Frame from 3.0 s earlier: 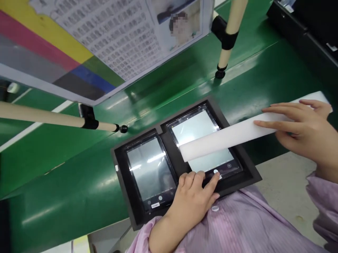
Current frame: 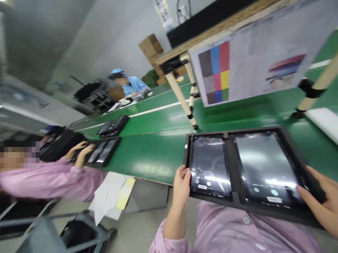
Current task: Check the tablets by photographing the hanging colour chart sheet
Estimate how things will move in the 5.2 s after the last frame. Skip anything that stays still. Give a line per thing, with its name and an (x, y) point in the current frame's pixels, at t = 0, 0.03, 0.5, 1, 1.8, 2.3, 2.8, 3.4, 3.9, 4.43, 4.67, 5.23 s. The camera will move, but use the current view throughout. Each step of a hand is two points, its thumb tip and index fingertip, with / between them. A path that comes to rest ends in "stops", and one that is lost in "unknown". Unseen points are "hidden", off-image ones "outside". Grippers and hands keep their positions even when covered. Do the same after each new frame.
black tablet: (210, 166) (210, 167) (210, 167) (246, 135) (249, 135) (250, 142) (274, 178) (207, 167) (214, 156) stops
black tablet: (267, 167) (267, 167) (267, 167) (267, 167) (267, 167) (267, 167) (267, 167) (267, 167) (267, 167) (252, 159) (260, 163) (227, 115)
left hand: (193, 168)/(190, 164) (191, 166)/(191, 164) (187, 170)/(196, 161) (199, 164)/(201, 149) (241, 174)/(198, 147) (206, 167)/(204, 148) (210, 167)/(210, 153) (189, 162)/(189, 157) (206, 167)/(204, 156) (238, 173)/(232, 158) unknown

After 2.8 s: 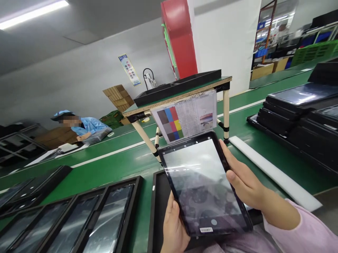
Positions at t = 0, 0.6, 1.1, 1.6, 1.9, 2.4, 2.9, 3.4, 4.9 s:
black tablet: (203, 186) (176, 204) stops
black tablet: (222, 212) (222, 212) (222, 212) (219, 178) (229, 180) (207, 145) (191, 167) (190, 165) (215, 184)
left hand: (174, 200)/(175, 186) (157, 206)/(158, 200) (175, 205)/(172, 192) (204, 200)/(198, 186) unknown
right hand: (225, 170)/(219, 141) (231, 190)/(235, 186) (228, 184)/(231, 180) (220, 176)/(220, 166) (219, 185)/(223, 161) (239, 168)/(203, 155) (223, 161)/(204, 170) (221, 159)/(197, 166) (224, 152)/(220, 147)

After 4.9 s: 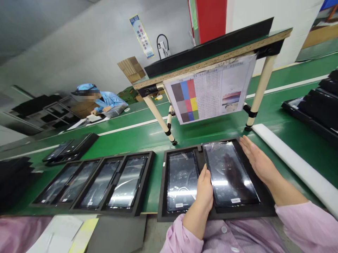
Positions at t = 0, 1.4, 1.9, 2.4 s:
black foam tray: (115, 183) (115, 183) (119, 182) (143, 180)
black tablet: (100, 184) (100, 184) (102, 184) (118, 189)
black tablet: (128, 181) (128, 181) (130, 179) (151, 167)
left hand: (207, 169)/(208, 164) (184, 186)/(191, 177) (150, 186)/(145, 181) (171, 181)/(164, 185)
right hand: (250, 142)/(241, 136) (247, 169)/(238, 168) unknown

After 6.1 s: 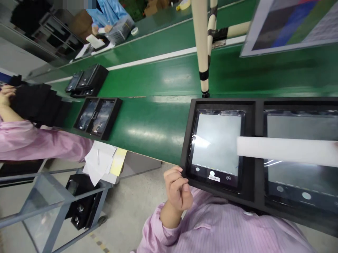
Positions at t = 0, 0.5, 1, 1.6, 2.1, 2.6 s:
left hand: (187, 182)/(189, 181) (293, 209)/(314, 203) (311, 216)/(316, 201) (261, 203)/(271, 199) (232, 195)/(240, 185) (221, 188)/(226, 177)

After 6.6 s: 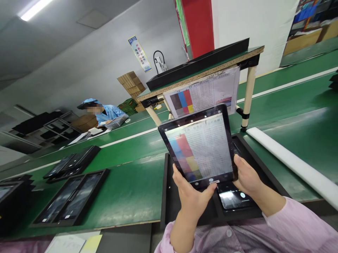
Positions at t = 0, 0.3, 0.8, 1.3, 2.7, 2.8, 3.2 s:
black tablet: (200, 149) (200, 159) (211, 172) (207, 174) (190, 184) stops
black tablet: (233, 195) (233, 195) (233, 195) (233, 195) (233, 195) (233, 195) (233, 173)
left hand: (209, 181)/(172, 164) (176, 178)/(173, 166) (182, 189)/(178, 176) (178, 189)/(177, 176) (171, 181)/(172, 177) (171, 181)/(172, 178) (183, 190)/(187, 181)
right hand: (233, 153)/(214, 156) (238, 163)/(222, 143) (235, 158)/(233, 126) (227, 146)/(216, 133) unknown

